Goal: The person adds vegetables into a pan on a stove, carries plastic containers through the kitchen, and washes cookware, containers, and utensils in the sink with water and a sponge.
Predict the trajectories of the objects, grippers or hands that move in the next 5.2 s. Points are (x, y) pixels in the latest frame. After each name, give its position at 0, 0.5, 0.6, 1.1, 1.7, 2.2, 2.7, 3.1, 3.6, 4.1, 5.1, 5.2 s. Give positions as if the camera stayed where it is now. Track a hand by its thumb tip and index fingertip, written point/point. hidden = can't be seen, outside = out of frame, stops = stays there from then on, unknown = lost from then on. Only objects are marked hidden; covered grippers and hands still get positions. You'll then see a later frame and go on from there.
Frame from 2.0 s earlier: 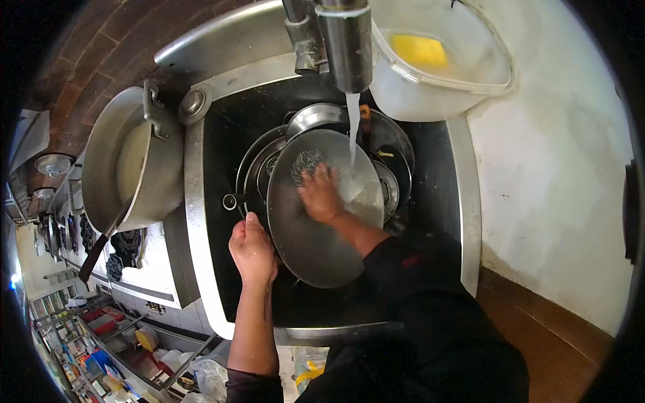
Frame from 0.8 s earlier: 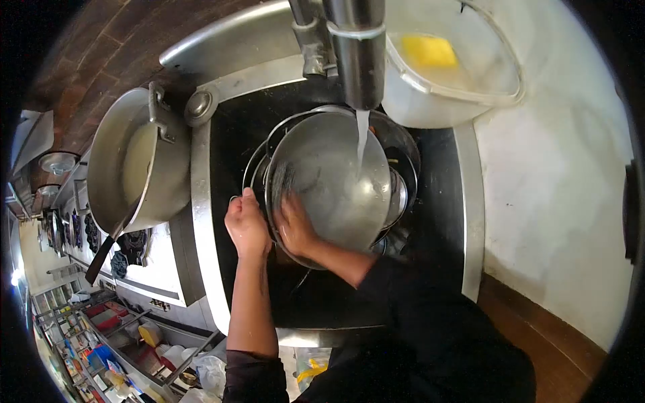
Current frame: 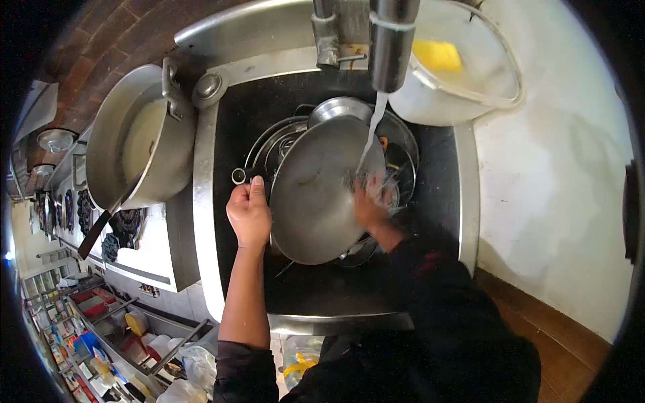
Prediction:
large steel wok: (324, 189) (328, 197) (331, 197) (374, 192) (305, 277) (378, 251) (302, 185) (266, 223) (235, 360) outside (103, 283) (105, 271)
steel wool scourer: (361, 181) (353, 185) (364, 155) (473, 144) (446, 54) stops
left hand: (256, 178)/(259, 195) (265, 183)/(266, 201) (282, 174)/(281, 193) (393, 111)/(383, 115) (213, 232)/(226, 260) (275, 254)/(286, 261) (151, 230)/(173, 243) outside outside outside (118, 294)/(119, 294) (117, 278)/(118, 279)
right hand: (349, 200)/(354, 185) (357, 207)/(354, 194) (356, 177)/(358, 164) (492, 136)/(480, 101) (395, 199)/(396, 198) (487, 198)/(498, 186) (384, 174)/(377, 169) (328, 151)/(317, 149) (249, 240)/(279, 215) (112, 330)/(113, 316) (116, 283)/(113, 278) (117, 281)/(115, 277)

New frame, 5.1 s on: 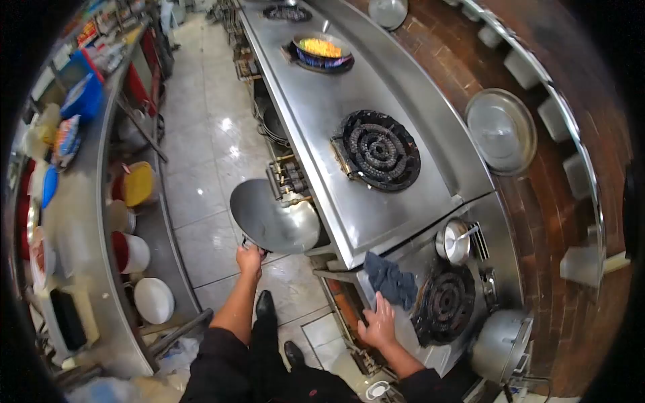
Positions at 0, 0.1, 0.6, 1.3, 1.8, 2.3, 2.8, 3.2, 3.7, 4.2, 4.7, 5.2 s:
large steel wok: (274, 216) (280, 197) (299, 192) (300, 189) (300, 189) hidden hidden hidden hidden hidden hidden hidden
black frying pan: hidden hidden hidden hidden hidden hidden outside (448, 398) (448, 398) (452, 394) stops
stack of nested metal pans: outside outside outside outside outside outside outside outside outside outside outside (457, 397)
sauce-stained spoon: outside outside outside outside outside outside outside outside outside outside (455, 401) (455, 401)
left hand: (256, 245)/(254, 244) (269, 222)/(267, 221) (283, 197)/(281, 198) (236, 349)/(233, 346) (276, 401)/(274, 396) outside outside outside outside outside outside outside/(438, 401)
right hand: (364, 322)/(367, 313) (362, 318)/(365, 310) (365, 315)/(370, 309) (368, 317)/(371, 310) outside outside outside outside outside outside outside outside

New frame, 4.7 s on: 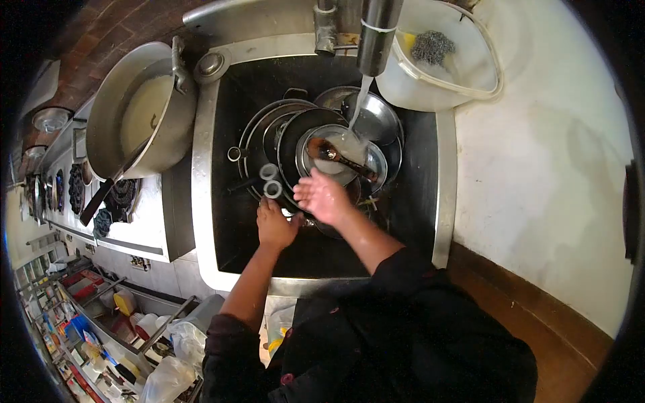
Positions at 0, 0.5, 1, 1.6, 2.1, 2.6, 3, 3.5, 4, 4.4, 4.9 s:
yellow and green sponge: (410, 40) (410, 40) (410, 40) (410, 40) (407, 57) (402, 78) (396, 101) (339, 129) (340, 119) (302, 117) (351, 112)
pair of wooden-handled ladles: hidden hidden hidden (365, 185) (353, 114) (358, 124) (336, 113) (307, 123) (343, 102) (290, 79) (245, 84)
stack of nested metal pans: (331, 157) (334, 155) (324, 157) (321, 171) stops
left hand: (295, 217)/(275, 196) (289, 202)/(279, 201) (286, 202)/(280, 203) (378, 177)/(372, 155) (377, 94)/(369, 90) (384, 103)/(372, 99) (341, 86)/(344, 96) (292, 76)/(298, 82) (345, 63)/(356, 65) (366, 140)/(353, 116) (279, 68)/(290, 89)
right hand: (315, 171)/(301, 185) (380, 210)/(383, 207) (370, 207)/(370, 210) (369, 165)/(366, 176) (412, 45)/(413, 45) (425, 59)/(427, 57) (408, 49)/(397, 44) (347, 137)/(339, 127) (331, 145)/(332, 118) (293, 92)/(311, 79) (359, 122)/(360, 115)

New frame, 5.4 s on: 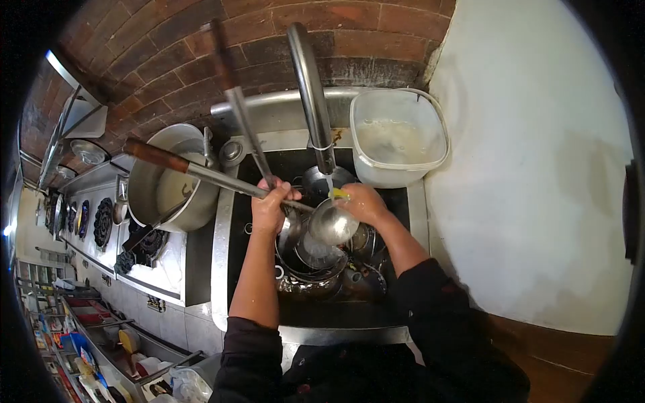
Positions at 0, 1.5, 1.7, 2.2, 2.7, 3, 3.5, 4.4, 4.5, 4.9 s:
yellow and green sponge: (339, 193) hidden (333, 188) (348, 247) (394, 135) stops
pair of wooden-handled ladles: (252, 179) (258, 185) (261, 169) (319, 173) (340, 199) (346, 214) (355, 239) (264, 218) (258, 233) (259, 273)
left hand: (281, 179)/(278, 186) (289, 176)/(279, 182) (295, 166)/(285, 172) (340, 186)/(337, 191) (343, 191)/(339, 193) (339, 161)/(311, 133) (306, 151)/(278, 127) (283, 216)/(283, 206) (282, 236)/(282, 228) (281, 272)/(277, 269)
right hand: (338, 200)/(343, 190) (341, 207)/(352, 208) (331, 201)/(337, 197) (356, 234)/(357, 235) (336, 220)/(342, 193) (316, 221)/(311, 216) (317, 230)/(316, 230) (340, 214)/(330, 215) (340, 208)/(328, 208) (327, 201)/(315, 203)

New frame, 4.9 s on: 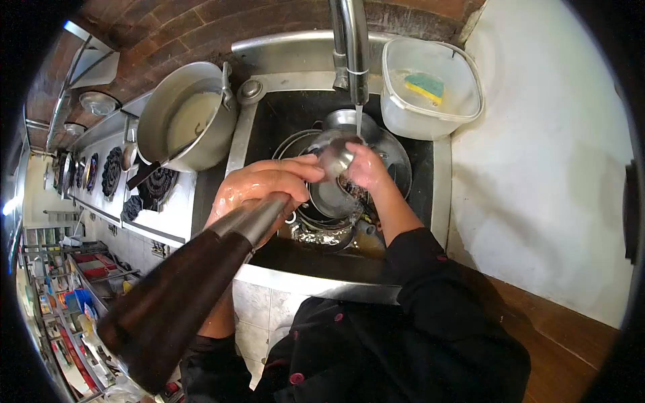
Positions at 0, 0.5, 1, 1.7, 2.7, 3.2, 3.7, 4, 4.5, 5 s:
pair of wooden-handled ladles: (272, 207) (63, 164) (138, 151) (207, 109) stops
black frying pan: hidden (319, 182) (319, 182) (312, 147) (323, 129) stops
stack of nested metal pans: (335, 193) (335, 193) (332, 184) (322, 171) (307, 157) stops
crumpled white scrap: hidden hidden hidden hidden hidden hidden hidden (348, 207) (359, 210) (350, 146)
left hand: (302, 199)/(298, 194) (62, 178)/(54, 173) (138, 142)/(130, 140) (314, 228)/(311, 232) (318, 178)/(324, 177) stops
right hand: (351, 141)/(338, 143) (347, 213)/(350, 223) (350, 209)/(348, 220) (336, 167)/(334, 181) (321, 207)/(326, 205) (323, 213)/(327, 210) (327, 209)/(331, 207) (339, 204)/(341, 204) (354, 203)/(357, 204) (345, 137)/(346, 132)

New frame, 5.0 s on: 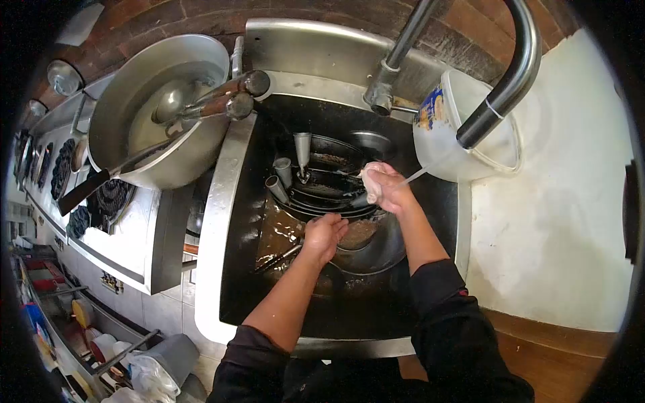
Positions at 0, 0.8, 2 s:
right hand: (372, 169)/(369, 163) (385, 178)/(376, 159) (392, 189)/(382, 168)

